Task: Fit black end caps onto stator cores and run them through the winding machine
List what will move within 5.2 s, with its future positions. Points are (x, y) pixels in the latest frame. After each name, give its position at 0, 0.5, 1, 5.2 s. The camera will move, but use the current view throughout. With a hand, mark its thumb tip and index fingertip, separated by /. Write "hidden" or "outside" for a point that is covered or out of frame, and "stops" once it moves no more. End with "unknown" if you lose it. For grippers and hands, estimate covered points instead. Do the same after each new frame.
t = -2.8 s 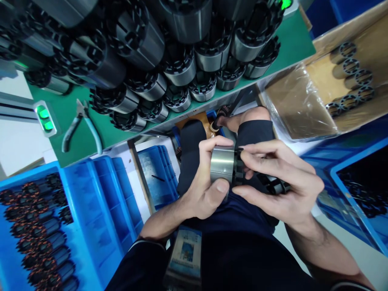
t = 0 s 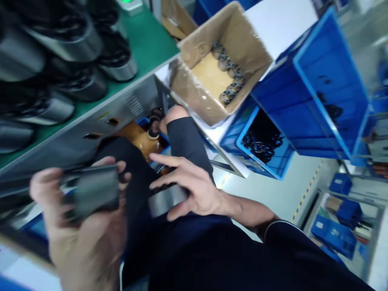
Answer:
steel stator core: (97, 190) (179, 172) (171, 165) hidden
steel stator core: (168, 200) (184, 190) (178, 184) hidden
left hand: (121, 190)/(85, 171) (173, 163)/(186, 167) (166, 158)/(180, 162) unknown
right hand: (154, 225)/(149, 188) (233, 144)/(230, 141) (251, 144)/(246, 137) unknown

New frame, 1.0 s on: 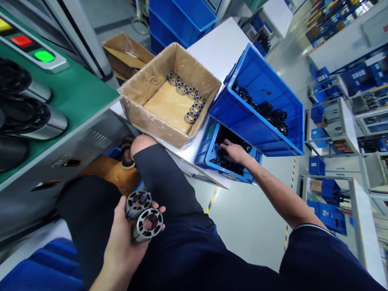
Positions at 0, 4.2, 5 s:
steel stator core: (138, 205) hidden outside
steel stator core: (148, 225) hidden outside

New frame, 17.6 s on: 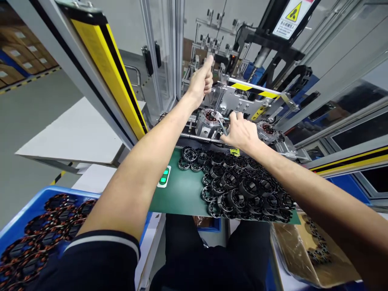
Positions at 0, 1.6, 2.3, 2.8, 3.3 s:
blue-handled wire cutters: (223, 127) (185, 186) stops
left hand: (218, 47)/(201, 77) (236, 40)/(208, 56) unknown
right hand: (220, 134)/(230, 121) (239, 250)/(230, 240) (290, 207)/(283, 198) (320, 235)/(317, 219) unknown

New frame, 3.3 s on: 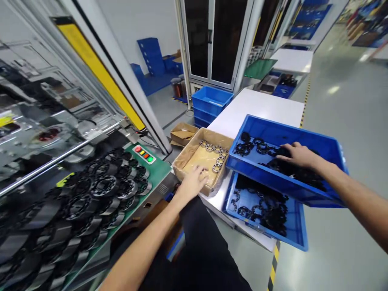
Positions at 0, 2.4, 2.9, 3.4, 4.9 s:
steel stator core: hidden (145, 272) outside outside (125, 290)
black plastic end cap: hidden hidden outside outside (132, 284)
black plastic end cap: hidden hidden outside outside (148, 279)
left hand: (205, 178)/(207, 173) (129, 289)/(157, 248) outside/(114, 281) outside/(135, 267) (132, 285)/(136, 262)

